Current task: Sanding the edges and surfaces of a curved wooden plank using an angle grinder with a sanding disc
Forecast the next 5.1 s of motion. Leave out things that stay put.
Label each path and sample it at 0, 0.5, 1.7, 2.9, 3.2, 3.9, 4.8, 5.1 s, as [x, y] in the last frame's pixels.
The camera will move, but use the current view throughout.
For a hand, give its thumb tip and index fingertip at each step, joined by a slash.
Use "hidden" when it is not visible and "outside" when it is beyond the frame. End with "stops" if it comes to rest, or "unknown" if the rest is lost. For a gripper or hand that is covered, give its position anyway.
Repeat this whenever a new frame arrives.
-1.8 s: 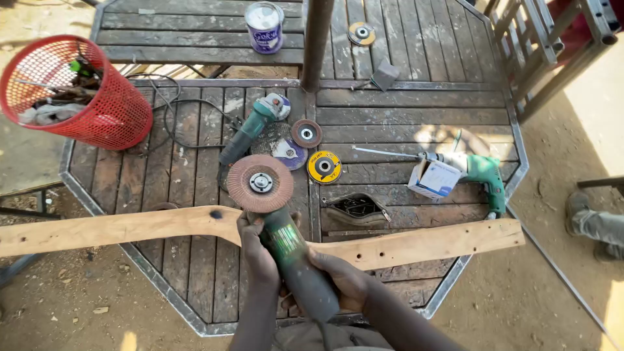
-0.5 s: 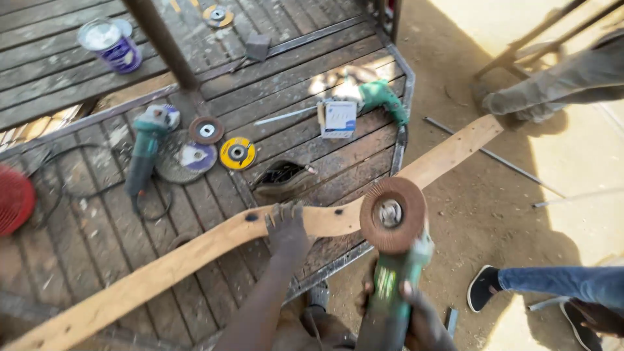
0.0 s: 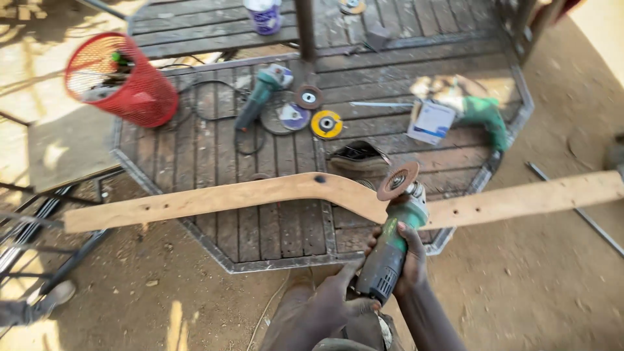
green angle grinder with sanding disc: [393, 237] [322, 226] [163, 291] [148, 285] [123, 289] [119, 290] [139, 305] [156, 310]
curved wooden plank: [320, 185] [320, 185] [312, 191] [276, 199] [261, 198] [264, 198] [297, 189] [310, 186]
left hand: [380, 305]/[367, 259] [306, 312]/[312, 266] [99, 256]/[102, 265] [72, 252]/[113, 254] [64, 250]/[108, 256] [69, 249]/[111, 258] [109, 212]/[120, 219] [119, 182]/[125, 187]
right hand: [399, 227]/[377, 232] [318, 219]/[310, 233] [150, 293]/[159, 292] [130, 296]/[154, 294] [103, 304]/[130, 295] [96, 303]/[128, 292] [115, 319]/[141, 315] [128, 324]/[167, 314]

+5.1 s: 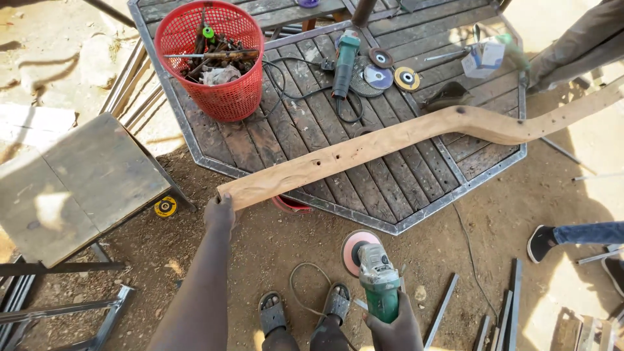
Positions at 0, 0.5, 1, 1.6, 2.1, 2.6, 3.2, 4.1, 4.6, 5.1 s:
green angle grinder with sanding disc: [380, 290] [362, 254] [321, 202] [245, 205] [256, 200] [253, 202] [245, 211] [270, 216] [298, 195] [252, 198]
curved wooden plank: [460, 119] [455, 115] [455, 115] [390, 100] [394, 98] [393, 98] [397, 96] [416, 90] [426, 90] [425, 89]
left hand: [227, 193]/[228, 200] [210, 267]/[229, 270] [168, 202]/[198, 206] [170, 185]/[222, 192] [170, 185]/[222, 194] [170, 183]/[221, 193] [172, 179]/[220, 193] stops
right hand: [367, 314]/[387, 290] [344, 274]/[360, 263] [306, 218]/[327, 209] [235, 225]/[261, 201] [242, 222]/[266, 203] [240, 221]/[267, 203] [235, 232]/[261, 210] [255, 235]/[288, 220] [284, 214]/[306, 206] [245, 223]/[268, 202]

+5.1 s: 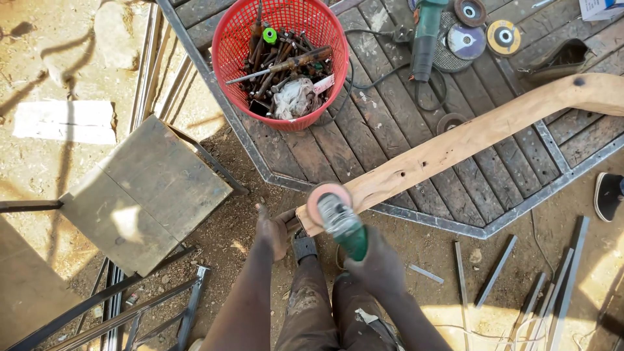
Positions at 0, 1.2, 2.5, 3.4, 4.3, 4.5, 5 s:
green angle grinder with sanding disc: [346, 229] [421, 224] [471, 197] [463, 177] [489, 175] [436, 202] [542, 170]
curved wooden plank: [577, 90] [587, 91] [604, 90] [608, 89] [617, 85] [613, 88] [620, 88]
left hand: [255, 205]/[299, 209] [257, 213]/[299, 217] [347, 223]/[334, 225] [349, 224]/[327, 218] [345, 225]/[330, 220] [341, 227]/[324, 221] [343, 225]/[330, 220]
right hand: [345, 259]/[363, 232] [408, 249]/[434, 228] [454, 223]/[480, 209] [460, 208]/[474, 186] [481, 207]/[499, 182] [442, 233]/[453, 201] [526, 197]/[554, 180]

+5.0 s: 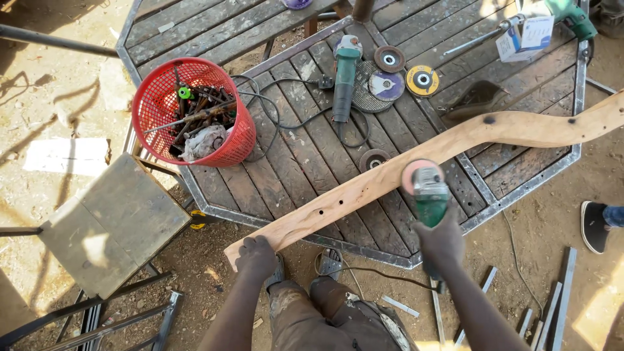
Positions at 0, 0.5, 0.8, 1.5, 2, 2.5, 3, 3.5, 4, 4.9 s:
green angle grinder with sanding disc: [430, 202] [336, 240] [405, 217] [285, 278] [257, 299] [341, 236] [464, 170] [411, 198] [487, 173] [484, 147]
curved wooden plank: [489, 128] [483, 132] [478, 134] [453, 139] [446, 143] [470, 137] [496, 124] [501, 120] stops
left hand: [269, 252]/[260, 248] [222, 255]/[209, 241] [213, 247]/[224, 245] [178, 242]/[214, 242] [173, 245]/[214, 244] [238, 243]/[214, 243] [327, 213]/[301, 213] [316, 224]/[295, 214] [315, 226]/[298, 215] [319, 224]/[301, 215]
right hand: [415, 227]/[442, 211] [341, 271]/[354, 244] [391, 239]/[418, 225] [280, 309]/[303, 279] [260, 327]/[274, 294] [336, 264]/[357, 244] [452, 197]/[476, 185] [420, 227]/[425, 203] [481, 201]/[501, 185] [479, 174]/[495, 162]

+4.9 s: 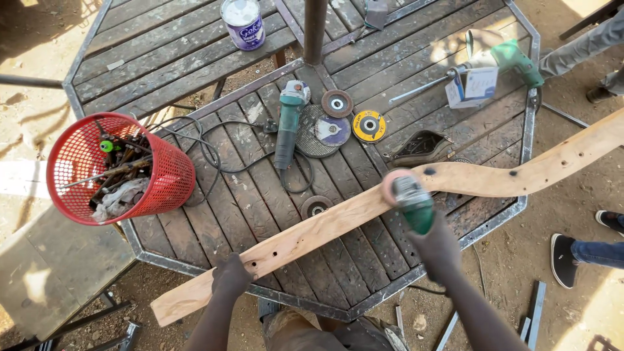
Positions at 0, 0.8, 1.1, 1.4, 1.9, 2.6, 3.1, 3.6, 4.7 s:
green angle grinder with sanding disc: [415, 208] [447, 262] [416, 261] [362, 257] [470, 238] [408, 233] [402, 226] [466, 225] [479, 247]
curved wooden plank: [430, 177] [430, 180] [393, 208] [388, 212] [388, 213] [388, 213] [388, 211] [387, 212] [390, 218]
left hand: [255, 276]/[239, 265] [324, 237]/[328, 212] [292, 289]/[291, 251] [285, 291]/[279, 258] [296, 291]/[281, 250] [295, 290]/[279, 255] [294, 290]/[277, 256] [295, 289]/[278, 254] [295, 294]/[276, 258]
right hand: [408, 236]/[426, 223] [430, 281]/[449, 272] [407, 287]/[426, 275] [364, 286]/[380, 261] [451, 251]/[478, 255] [398, 260]/[418, 250] [391, 254]/[408, 240] [448, 244]/[473, 245] [460, 264]/[483, 264]

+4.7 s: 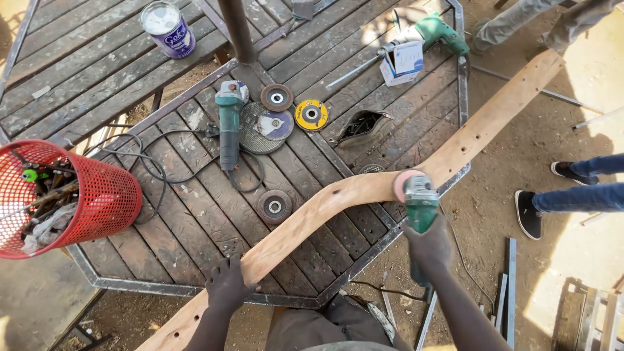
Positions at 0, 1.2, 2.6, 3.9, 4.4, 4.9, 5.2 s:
green angle grinder with sanding disc: [420, 210] [485, 192] [413, 200] [366, 208] [374, 207] [389, 208] [354, 216]
left hand: [261, 288]/[237, 257] [337, 240]/[320, 210] [339, 239]/[320, 210] [267, 288]/[248, 267] [273, 284]/[246, 267] [277, 279]/[246, 267] [280, 281]/[246, 266]
right hand: [405, 228]/[427, 225] [474, 216]/[496, 202] [421, 228]/[428, 203] [366, 236]/[381, 218] [374, 237]/[385, 221] [381, 233]/[403, 221] [355, 244]/[372, 225]

